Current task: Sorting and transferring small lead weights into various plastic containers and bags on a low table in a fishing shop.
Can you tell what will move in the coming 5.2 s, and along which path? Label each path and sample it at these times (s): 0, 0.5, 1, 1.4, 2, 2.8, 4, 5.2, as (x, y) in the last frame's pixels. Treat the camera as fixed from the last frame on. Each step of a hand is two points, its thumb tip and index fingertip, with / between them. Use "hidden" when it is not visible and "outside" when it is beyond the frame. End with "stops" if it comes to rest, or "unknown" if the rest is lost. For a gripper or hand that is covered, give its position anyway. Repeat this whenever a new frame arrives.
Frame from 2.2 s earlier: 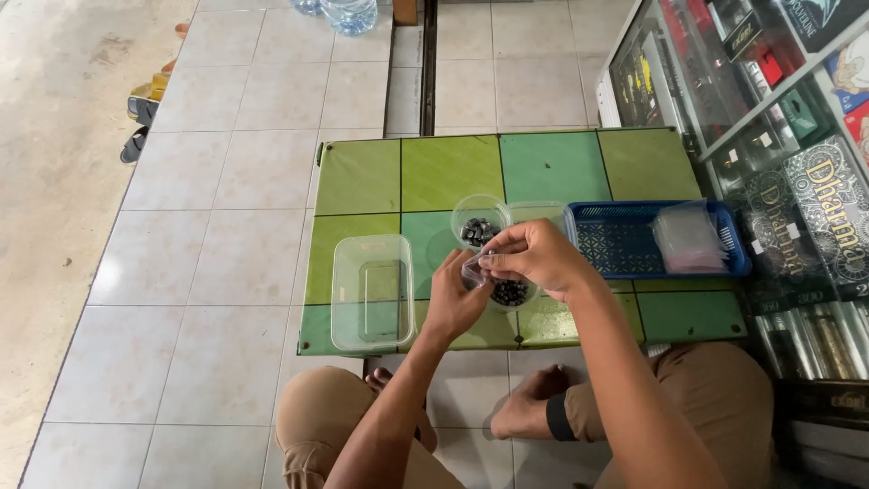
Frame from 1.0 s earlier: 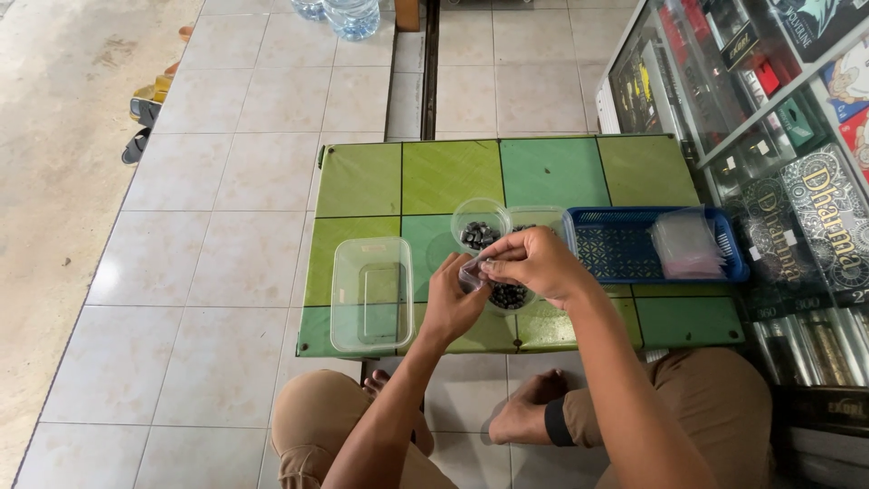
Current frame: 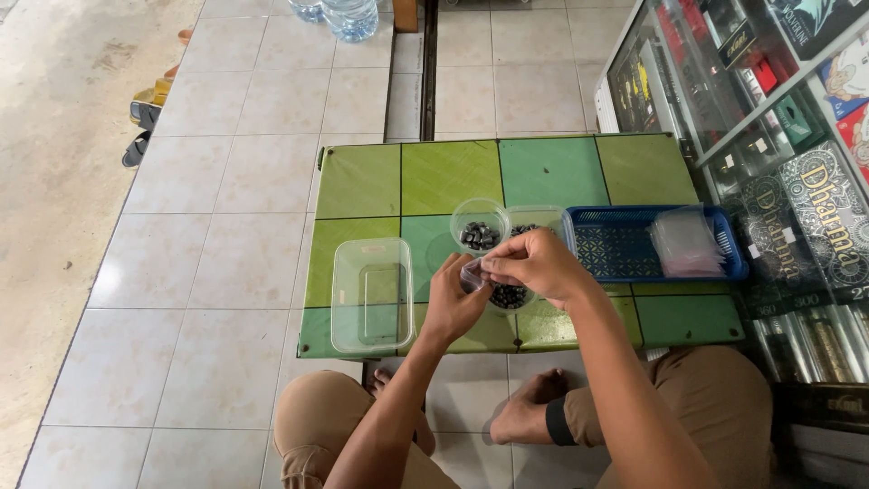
right hand: (489, 265)/(485, 259) (503, 260)/(491, 256) (498, 264)/(489, 254) (493, 269)/(485, 253) (461, 267)/(459, 266) (505, 272)/(529, 287) (497, 284)/(511, 298) (499, 283)/(506, 273)

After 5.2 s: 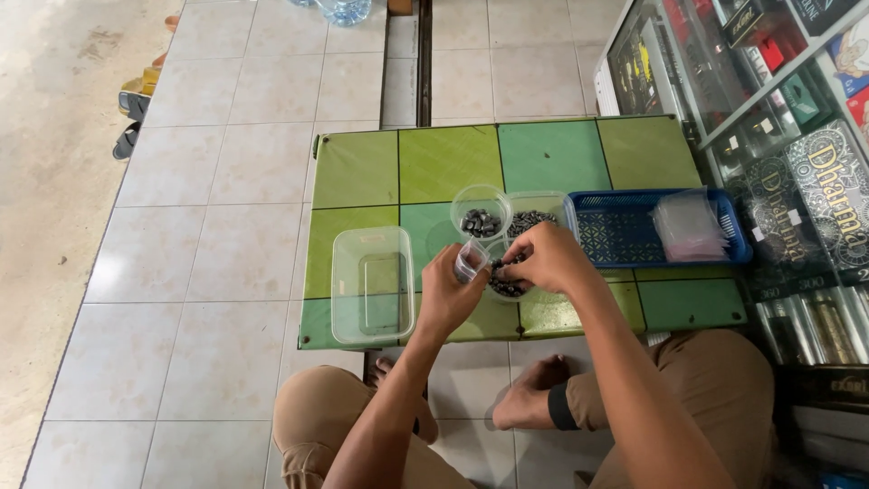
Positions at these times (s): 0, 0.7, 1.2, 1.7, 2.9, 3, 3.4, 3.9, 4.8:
right hand: (500, 276)/(507, 265) (491, 264)/(489, 244) (477, 254)/(476, 245) (476, 250)/(477, 247) (479, 250)/(472, 246) (480, 253)/(473, 249) (479, 254)/(476, 247) (487, 247)/(476, 240) (485, 244)/(479, 241)

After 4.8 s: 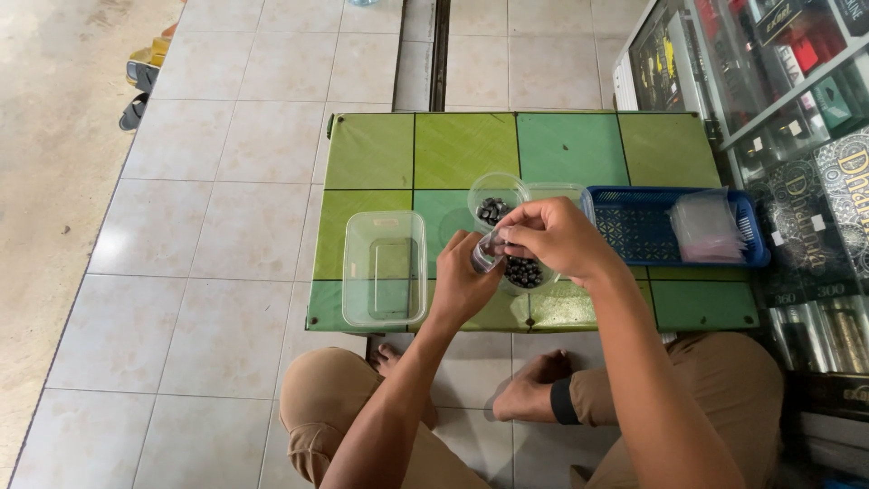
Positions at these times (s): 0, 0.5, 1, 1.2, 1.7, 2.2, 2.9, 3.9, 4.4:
right hand: (507, 234)/(500, 231) (507, 238)/(503, 229) (479, 262)/(482, 266) (518, 239)/(523, 253) (511, 262)/(513, 245) (507, 273)/(519, 283) (513, 265)/(517, 260) (515, 243)/(511, 236) (511, 251)/(502, 245)

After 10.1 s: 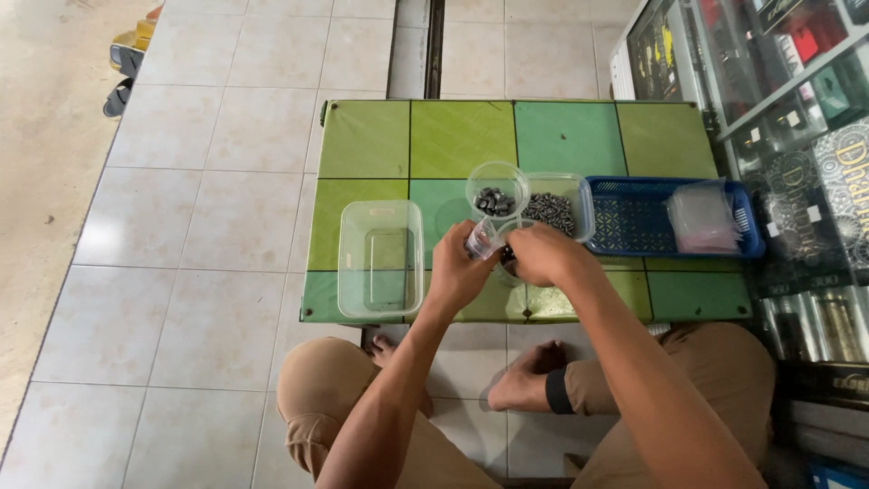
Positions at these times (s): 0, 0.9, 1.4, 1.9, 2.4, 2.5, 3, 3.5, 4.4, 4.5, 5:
right hand: (514, 258)/(522, 265) (507, 269)/(517, 266) (510, 269)/(519, 273) (504, 259)/(513, 264) (518, 253)/(524, 244) (519, 246)/(522, 242) (499, 232)/(488, 225) (502, 241)/(494, 234) (497, 240)/(490, 238) (498, 239)/(491, 237) (490, 253)/(493, 252)

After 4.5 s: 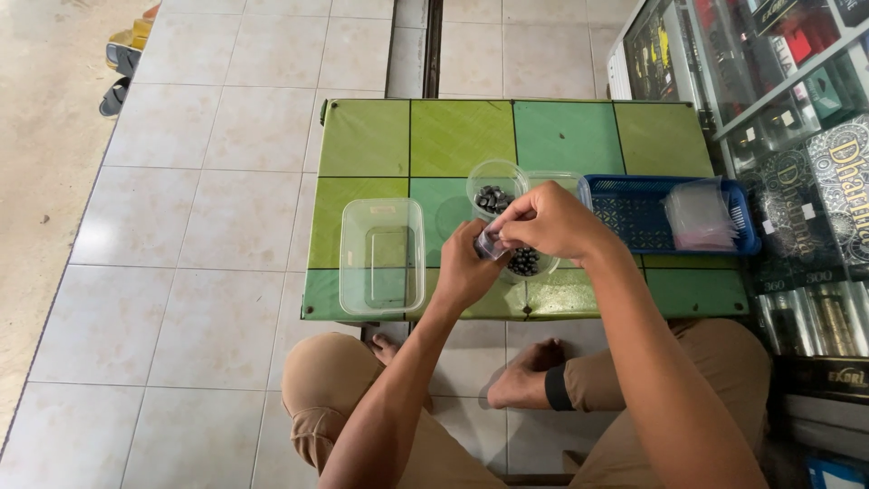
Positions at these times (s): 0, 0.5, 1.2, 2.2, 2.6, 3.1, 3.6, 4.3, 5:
small clear zip bag: (492, 242) (486, 238) (595, 197) (658, 185) (650, 184) stops
small clear zip bag: hidden hidden hidden hidden hidden (711, 224) (660, 217) (558, 226) (521, 240)
left hand: (511, 256)/(492, 244) (509, 254)/(492, 234) (573, 185)/(576, 177) (639, 304)/(646, 274) (639, 320)/(643, 284) (646, 315)/(654, 294) (656, 262)/(654, 230) (548, 218)/(546, 220) (522, 254)/(518, 187)
right hand: (503, 235)/(495, 233) (494, 249)/(497, 248) (605, 195)/(599, 192) (662, 181)/(663, 165) (731, 258)/(723, 233) (727, 229)/(730, 227) (669, 222)/(672, 202) (566, 223)/(577, 219) (526, 246)/(530, 233)

